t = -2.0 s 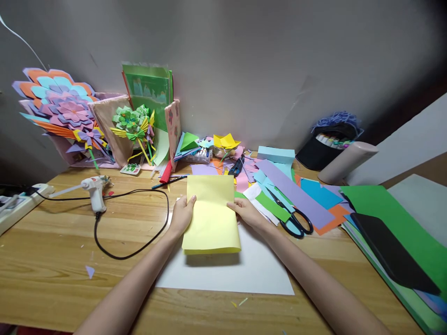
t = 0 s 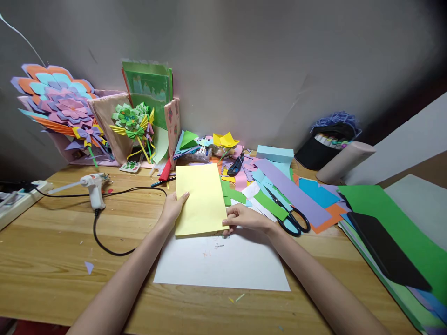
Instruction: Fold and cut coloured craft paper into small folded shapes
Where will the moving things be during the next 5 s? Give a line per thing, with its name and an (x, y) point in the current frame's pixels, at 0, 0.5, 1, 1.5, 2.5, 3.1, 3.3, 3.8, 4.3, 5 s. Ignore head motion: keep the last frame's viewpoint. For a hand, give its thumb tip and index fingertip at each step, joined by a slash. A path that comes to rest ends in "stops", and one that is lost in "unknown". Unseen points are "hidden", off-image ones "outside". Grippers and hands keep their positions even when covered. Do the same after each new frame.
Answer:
pale yellow craft paper: (200, 200) (202, 201) (235, 172) (234, 180) (216, 174) (207, 172) (209, 175) (212, 179) (219, 173) (214, 204)
left hand: (192, 194)/(192, 194) (196, 195)/(195, 194) (205, 196)/(208, 196) (214, 208)/(212, 210) (200, 200)/(197, 205) (194, 197)/(191, 200) (194, 198)/(191, 202) (192, 203)/(192, 202) (176, 191)/(174, 191) (201, 201)/(202, 202)
right hand: (222, 223)/(224, 227) (226, 232)/(228, 229) (228, 195)/(228, 198) (218, 210)/(214, 209) (233, 199)/(236, 205) (251, 183)/(251, 186) (248, 185)/(243, 184) (231, 197)/(234, 198) (234, 193)/(237, 194) (242, 200)/(238, 204)

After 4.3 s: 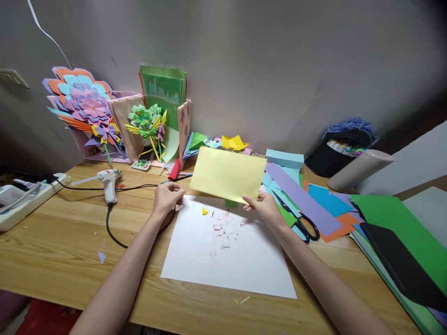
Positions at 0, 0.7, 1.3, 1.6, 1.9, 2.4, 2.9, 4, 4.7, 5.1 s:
pale yellow craft paper: (228, 175) (222, 205) (237, 223) (228, 226) (230, 228) (234, 229) (235, 230) (234, 221) (233, 212) (236, 213)
left hand: (185, 190)/(183, 190) (209, 201)/(209, 203) (224, 205)/(241, 211) unknown
right hand: (243, 195)/(245, 196) (251, 203)/(246, 206) (235, 219)/(246, 219) (247, 208)/(252, 214) (273, 225)/(275, 231) (268, 207)/(281, 219) (271, 214)/(279, 227) (269, 215)/(266, 213) (267, 214)/(265, 216) (269, 227)/(266, 221)

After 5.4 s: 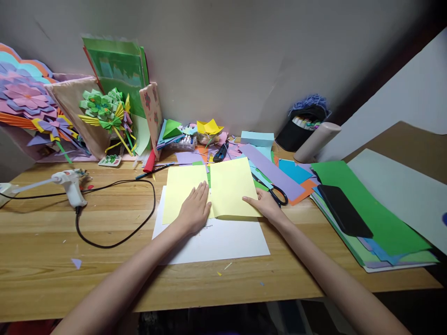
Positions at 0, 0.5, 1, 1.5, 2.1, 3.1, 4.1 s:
pale yellow craft paper: (221, 191) (239, 192) (225, 204) (218, 201) (241, 176) (210, 193) (209, 193)
left hand: (210, 203)/(210, 187) (210, 203)/(209, 187) (204, 187)/(209, 186) (201, 188)/(204, 190) (209, 196)/(215, 190) unknown
right hand: (243, 198)/(244, 192) (249, 207)/(249, 197) (242, 210)/(235, 201) (236, 191)/(230, 178) (259, 182)/(256, 170) (226, 209)/(207, 200) (220, 216)/(205, 202)

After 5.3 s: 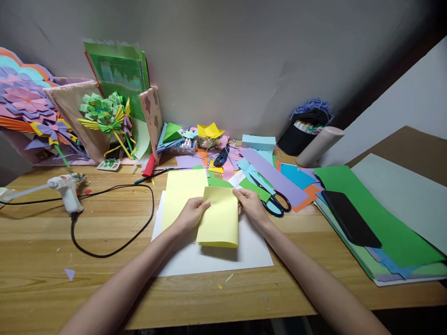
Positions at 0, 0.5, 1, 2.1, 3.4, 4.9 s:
pale yellow craft paper: (219, 217) (215, 214) (211, 207) (204, 199) (204, 197) (220, 216)
left hand: (213, 202)/(213, 209) (211, 200)/(210, 207) (207, 195)/(205, 203) (197, 190)/(196, 197) (210, 204)/(202, 197) (212, 204)/(216, 192)
right hand: (232, 191)/(233, 200) (227, 198)/(226, 204) (223, 203)/(219, 208) (222, 219)/(220, 213) (219, 209)/(209, 205) (239, 199)/(247, 207)

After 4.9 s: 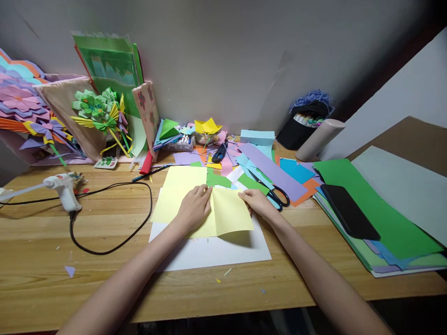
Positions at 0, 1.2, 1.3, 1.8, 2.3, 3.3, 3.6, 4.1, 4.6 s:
pale yellow craft paper: (218, 212) (217, 205) (217, 205) (215, 200) (210, 206) (203, 213) (202, 212) (204, 206) (207, 204)
left hand: (210, 200)/(214, 188) (209, 207)/(210, 189) (209, 207)/(210, 189) (197, 197)/(180, 178) (207, 200)/(208, 194) (196, 191)/(196, 192) (193, 189)/(192, 191) stops
right hand: (237, 194)/(245, 203) (236, 195)/(237, 203) (236, 194)/(236, 201) (247, 178)/(230, 187) (223, 190)/(223, 192) (209, 194)/(209, 195) (227, 195)/(227, 197) (226, 200)/(221, 199) (228, 206)/(232, 211)

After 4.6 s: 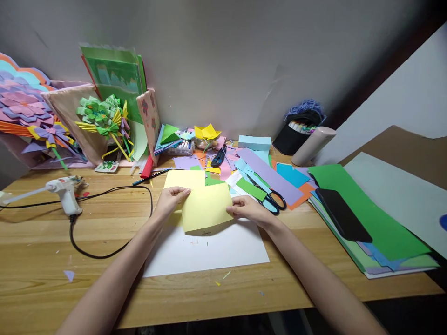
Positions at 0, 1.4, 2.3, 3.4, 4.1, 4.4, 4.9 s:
pale yellow craft paper: (207, 207) (214, 216) (214, 211) (221, 206) (233, 206) stops
left hand: (192, 190)/(191, 192) (211, 204)/(215, 194) (213, 210)/(213, 193) (212, 211)/(213, 194) unknown
right hand: (228, 209)/(231, 215) (236, 191)/(234, 191) (236, 191)/(238, 183) (235, 203)/(237, 193) (237, 208)/(239, 197) (237, 211)/(240, 199) (240, 208)/(237, 199)

